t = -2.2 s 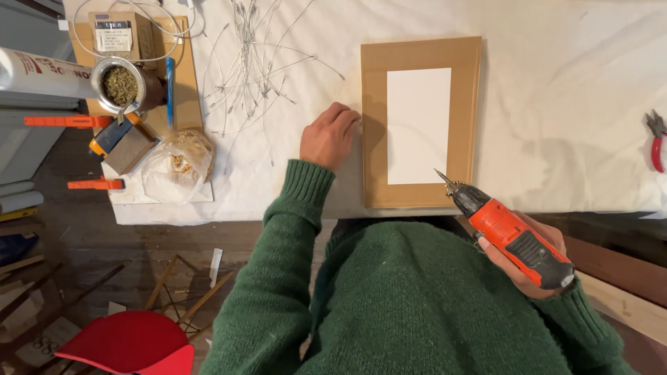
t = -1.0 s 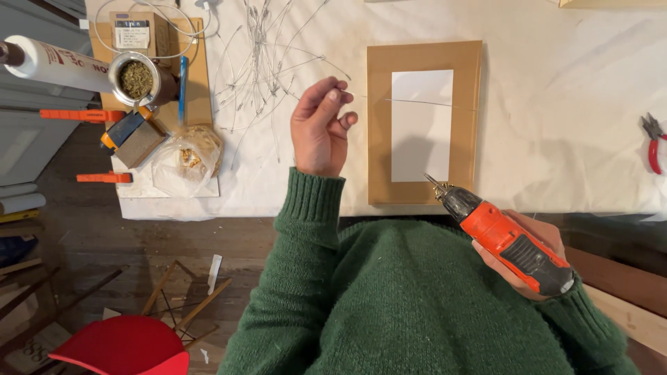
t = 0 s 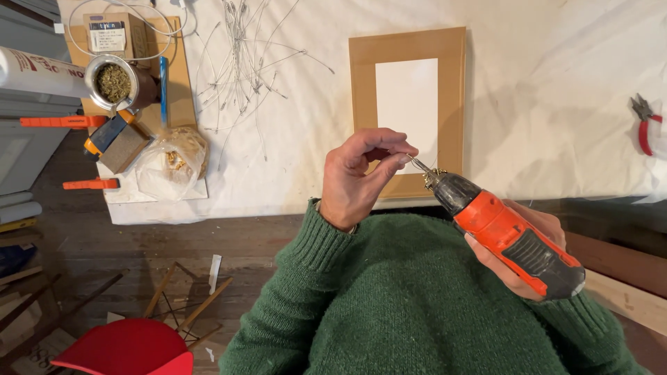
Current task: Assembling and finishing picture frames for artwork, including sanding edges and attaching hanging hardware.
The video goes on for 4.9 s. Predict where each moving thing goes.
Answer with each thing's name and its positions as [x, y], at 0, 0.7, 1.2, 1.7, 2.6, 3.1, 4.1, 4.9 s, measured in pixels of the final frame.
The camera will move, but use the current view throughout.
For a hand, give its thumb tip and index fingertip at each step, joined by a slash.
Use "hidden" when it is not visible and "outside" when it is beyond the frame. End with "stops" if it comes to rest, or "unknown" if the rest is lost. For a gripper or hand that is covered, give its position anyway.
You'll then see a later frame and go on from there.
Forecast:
orange and black cordless screwdriver: [507, 236] [501, 232] [444, 226] [391, 234] [382, 229] [383, 228] [383, 222] [377, 223]
thin steel hanging wire with looped ends: [399, 161] [403, 155] [415, 151] [416, 156] [412, 154] [414, 155] [404, 153] [413, 160]
left hand: [402, 159]/[401, 138] [406, 156]/[410, 144] [375, 176]/[378, 168] [357, 187]/[340, 173] [355, 183]/[341, 174] [355, 185]/[342, 177] [356, 178]/[358, 166] [361, 184]/[348, 168]
right hand: [472, 236]/[470, 216] [470, 233]/[473, 212] [444, 235]/[440, 204] [402, 240]/[397, 214] [393, 237]/[391, 209] [395, 235]/[392, 209] [384, 229]/[388, 210] [379, 227]/[387, 216]

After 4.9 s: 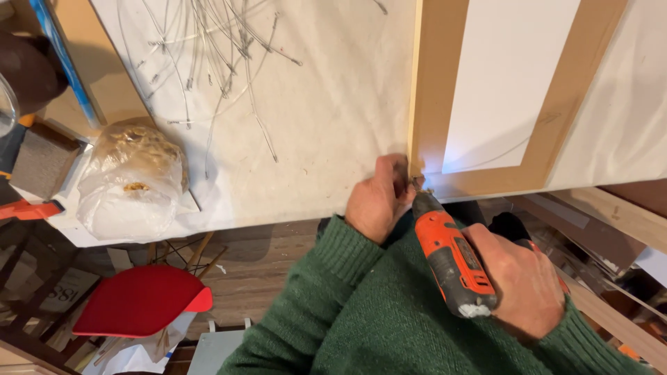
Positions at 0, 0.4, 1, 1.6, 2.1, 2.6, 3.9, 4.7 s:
orange and black cordless screwdriver: [451, 255] [450, 258] [449, 255] [452, 246] [497, 267] [616, 261] outside [641, 237]
thin steel hanging wire with looped ends: [498, 156] [494, 158] [490, 159] [491, 160] [491, 160] [491, 160] [474, 169] [465, 167]
left hand: [416, 184]/[399, 163] [412, 190]/[400, 172] [411, 190]/[401, 172] [408, 194]/[401, 166] [403, 181]/[398, 178] [474, 219]/[473, 211] [567, 169]/[562, 157] [550, 172]/[560, 166]
right hand: [456, 263]/[465, 246] [456, 264]/[469, 245] [452, 261]/[466, 243] [463, 264]/[465, 231] [505, 287]/[503, 243] [587, 285]/[574, 250] outside [618, 260]/[618, 229]

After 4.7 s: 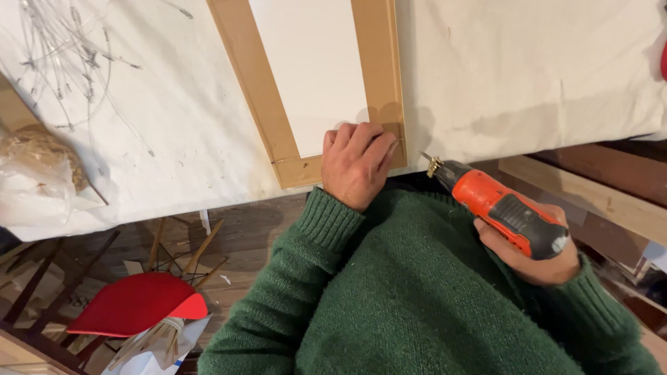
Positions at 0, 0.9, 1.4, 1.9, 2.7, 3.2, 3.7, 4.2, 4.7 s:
orange and black cordless screwdriver: [500, 209] [455, 215] [440, 216] [429, 217] [446, 211] [454, 210] [454, 213] stops
right hand: [482, 235]/[479, 202] [449, 231]/[454, 195] [449, 236]/[454, 194] [440, 235]/[446, 196] [448, 233]/[451, 189] [460, 230]/[459, 188] [462, 223]/[459, 186] stops

